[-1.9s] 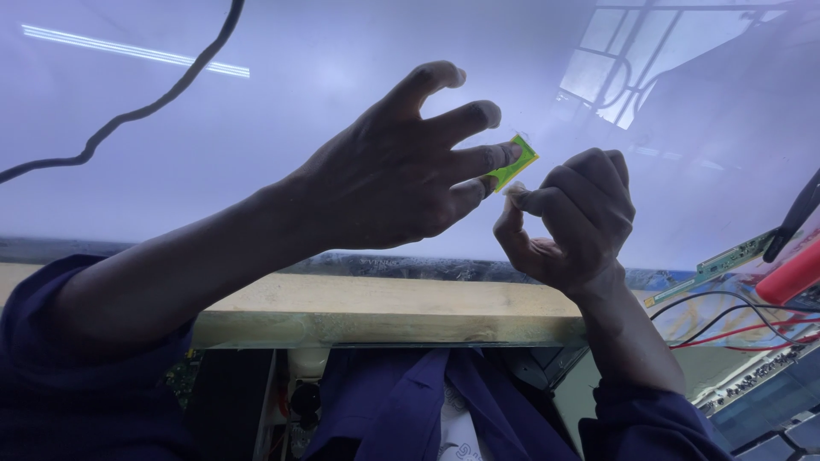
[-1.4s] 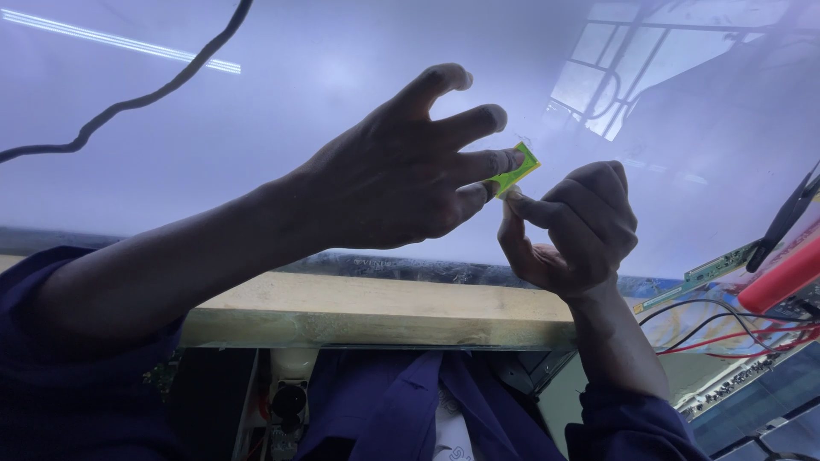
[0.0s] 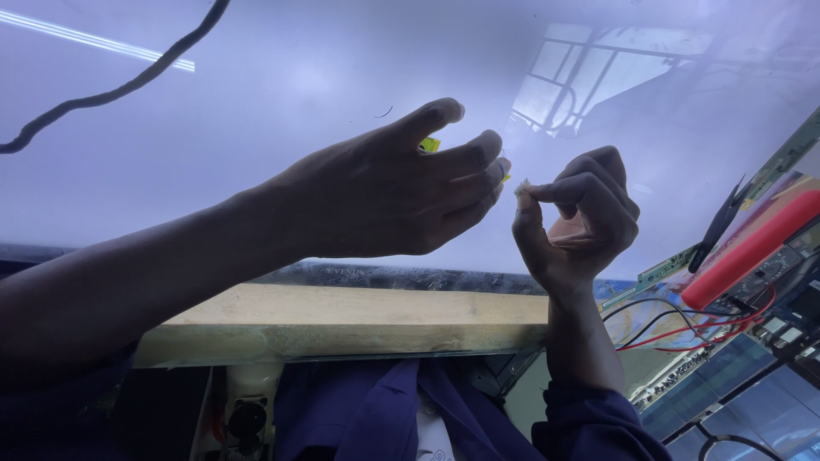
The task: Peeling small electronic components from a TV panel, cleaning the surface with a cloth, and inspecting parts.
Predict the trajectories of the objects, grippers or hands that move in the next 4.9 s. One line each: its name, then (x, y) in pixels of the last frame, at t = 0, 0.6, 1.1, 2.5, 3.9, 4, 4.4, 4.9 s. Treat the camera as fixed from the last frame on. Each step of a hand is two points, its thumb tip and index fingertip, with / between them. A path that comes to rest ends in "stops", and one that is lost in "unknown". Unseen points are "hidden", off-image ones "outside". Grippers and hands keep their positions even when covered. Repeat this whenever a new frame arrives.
yellow-green film chip with black patch: (429, 146) (429, 146) hidden (424, 162) (446, 353) (395, 419) outside outside
plain green film chip: (504, 175) (499, 177) hidden (514, 215) hidden hidden hidden hidden
small white cotton wad: (523, 190) (514, 186) (506, 179) (506, 145) (581, 151) (589, 103) hidden hidden
left hand: (476, 178)/(481, 174) (460, 168)/(480, 159) (476, 188)/(476, 169) (430, 181)/(399, 174) (445, 376)/(423, 373) (398, 454)/(360, 433) outside outside
right hand: (527, 185)/(533, 205) (517, 182)/(521, 206) (508, 178)/(511, 198) (591, 204)/(594, 214) (729, 295)/(722, 297) (786, 286)/(755, 265) outside (630, 275)/(680, 276)

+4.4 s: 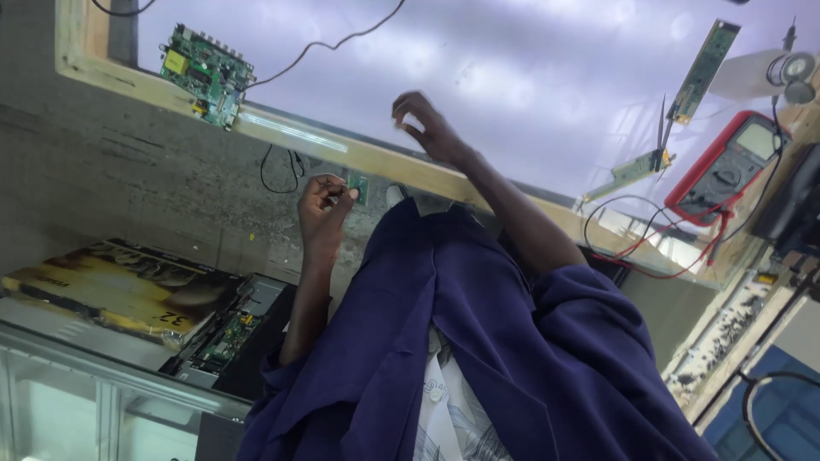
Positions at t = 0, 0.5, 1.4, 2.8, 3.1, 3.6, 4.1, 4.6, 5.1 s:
yellow-green film chip with black patch: (357, 188) (293, 218) (302, 263) (298, 215) (277, 223) (285, 224) (289, 211) (291, 215) (307, 203)
brown cloth: hidden hidden hidden (430, 167) (445, 127) (472, 116) (458, 143) (450, 149) (486, 121)
left hand: (354, 192)/(342, 185) (287, 222)/(275, 217) (302, 264)/(292, 260) (293, 218)/(283, 214) (273, 227)/(263, 225) (280, 226)/(272, 224) (283, 214)/(276, 211) (285, 218)/(275, 213) (303, 208)/(292, 203)
right hand: (400, 122)/(397, 125) (571, 106)/(592, 95) (410, 185)/(411, 187) (407, 118)/(410, 109) (455, 0)/(466, 4) (478, 33)/(488, 5) (444, 115)/(462, 92) (420, 123)/(435, 79) (477, 33)/outside

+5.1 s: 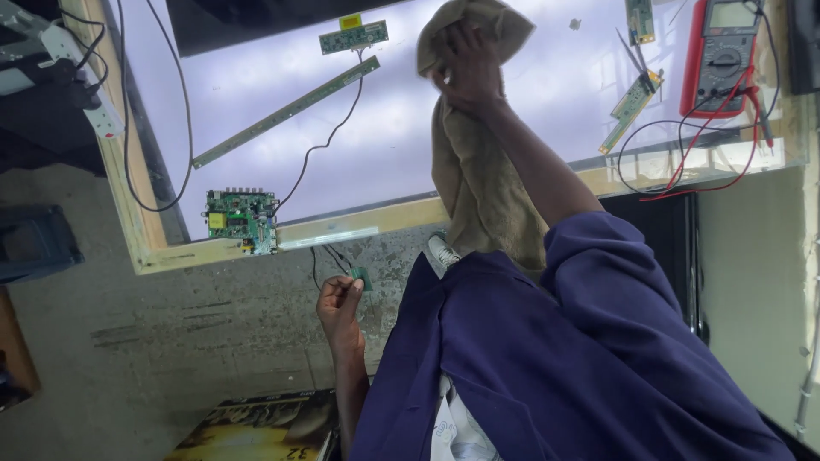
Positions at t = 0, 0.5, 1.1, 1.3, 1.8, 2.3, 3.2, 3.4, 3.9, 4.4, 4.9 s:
yellow-green film chip with black patch: (360, 278) (348, 308) (346, 304) (360, 297) (361, 296) (362, 287) (350, 325) (353, 328) (350, 342) (368, 337) (418, 231)
brown cloth: (477, 134) (469, 148) (445, 146) (386, 188) (479, 168) (523, 172) (441, 247) (494, 262) (481, 234) hidden hidden
left hand: (359, 283)/(348, 283) (345, 312)/(339, 314) (344, 308)/(334, 312) (357, 302)/(349, 304) (359, 299)/(348, 301) (360, 292)/(350, 293) (349, 327)/(337, 329) (353, 330)/(339, 331) (348, 345)/(337, 348) (365, 340)/(354, 341) (417, 235)/(406, 234)
right hand: (432, 74)/(436, 35) (428, 81)/(442, 49) (424, 119)/(419, 87) (366, 204)/(351, 179) (543, 96)/(560, 56) (504, 157)/(512, 121) (478, 233)/(477, 223) (553, 256)/(544, 252) (516, 215)/(501, 209) (478, 206)/(465, 203) (507, 236)/(493, 232)

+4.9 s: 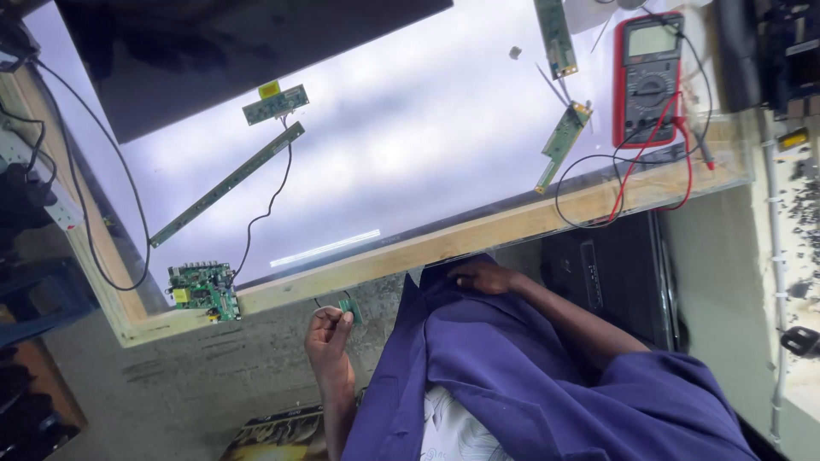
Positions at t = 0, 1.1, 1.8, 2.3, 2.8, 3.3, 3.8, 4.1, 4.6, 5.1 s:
yellow-green film chip with black patch: (350, 311) (382, 225) (391, 167) (394, 162) (387, 157) stops
plain green film chip: hidden hidden (393, 160) (410, 163) (417, 162) stops
small white cotton wad: (515, 53) (497, 80) (476, 142) (433, 159) (435, 170) (436, 168) (430, 167) stops
left hand: (348, 316)/(338, 316) (379, 228)/(369, 227) (374, 180)/(363, 168) (383, 184)/(388, 176) (379, 174)/(384, 173) (377, 170)/(381, 176) (379, 172)/(381, 175) (379, 171)/(381, 172) (378, 170)/(380, 170) (376, 169)/(381, 164)
right hand: (459, 281)/(448, 275) (503, 85)/(492, 78) (467, 155)/(462, 147) (407, 156)/(409, 152) (405, 163)/(406, 164) (405, 163)/(406, 166) (398, 160)/(402, 164) (401, 159)/(402, 163) stops

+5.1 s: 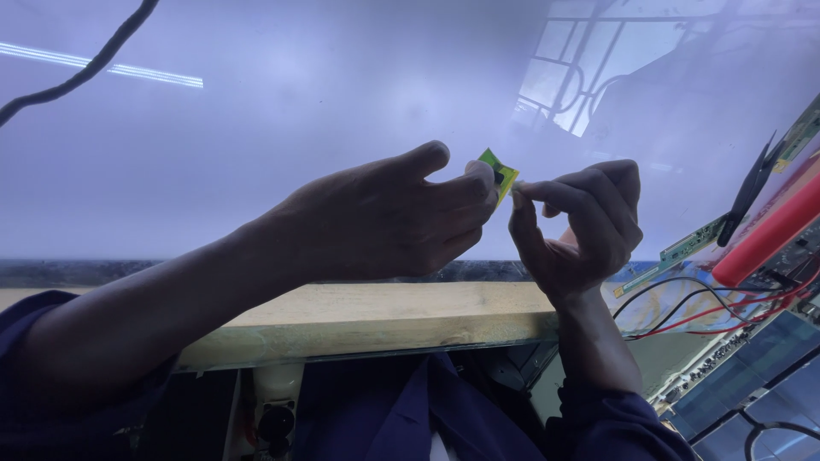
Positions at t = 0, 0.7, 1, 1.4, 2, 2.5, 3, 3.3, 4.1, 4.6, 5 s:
yellow-green film chip with black patch: (501, 178) (502, 188) (502, 196) (505, 194) (512, 183) stops
plain green film chip: (488, 159) (486, 162) (472, 168) (451, 176) stops
small white cotton wad: (516, 186) (548, 181) (547, 201) (514, 208) (538, 214) (498, 205) (509, 211) (520, 204) (512, 207) (511, 210) (520, 189)
left hand: (460, 198)/(472, 187) (483, 198)/(522, 203) (482, 200)/(510, 197) (485, 202)/(504, 202) (474, 198)/(495, 189) (469, 210)/(468, 191) (467, 203)/(458, 195) (463, 201)/(471, 190) (465, 198)/(469, 195) (464, 206)/(476, 192) (467, 200)/(485, 185)
right hand: (527, 181)/(524, 197) (557, 175)/(561, 191) (554, 193)/(558, 204) (525, 198)/(526, 218) (545, 204)/(548, 218) (508, 194)/(507, 216) (516, 205)/(520, 231) (526, 197)/(528, 221) (518, 203)/(523, 222) (519, 205)/(521, 227) (526, 187)/(531, 210)

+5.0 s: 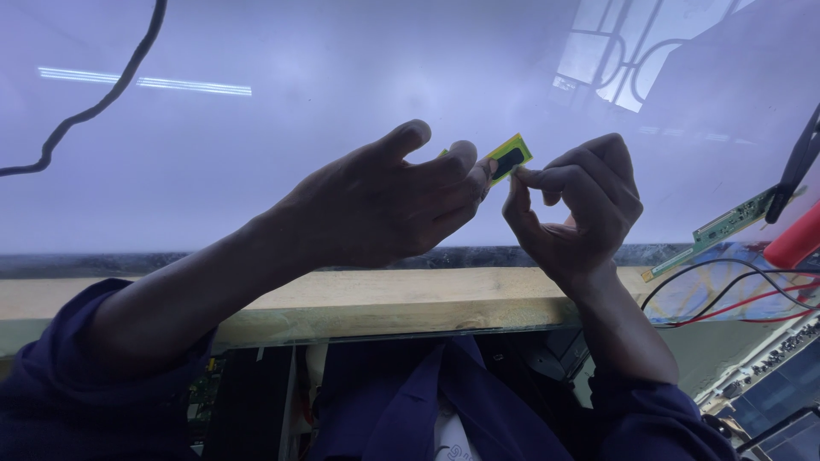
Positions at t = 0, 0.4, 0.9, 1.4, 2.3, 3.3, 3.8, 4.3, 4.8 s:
yellow-green film chip with black patch: (507, 159) (508, 161) (502, 155) (524, 175) (591, 250) stops
small white cotton wad: (518, 170) (535, 170) (546, 158) (619, 378) (597, 394) outside hidden hidden hidden
left hand: (459, 184)/(477, 168) (456, 188)/(477, 171) (436, 188)/(466, 190) (415, 199)/(510, 212) (460, 249)/(557, 246) (783, 339)/outside unknown
right hand: (525, 167)/(529, 190) (544, 165)/(548, 190) (548, 160)/(551, 173) (634, 380)/(637, 387) (599, 403)/(594, 397) outside outside outside unknown

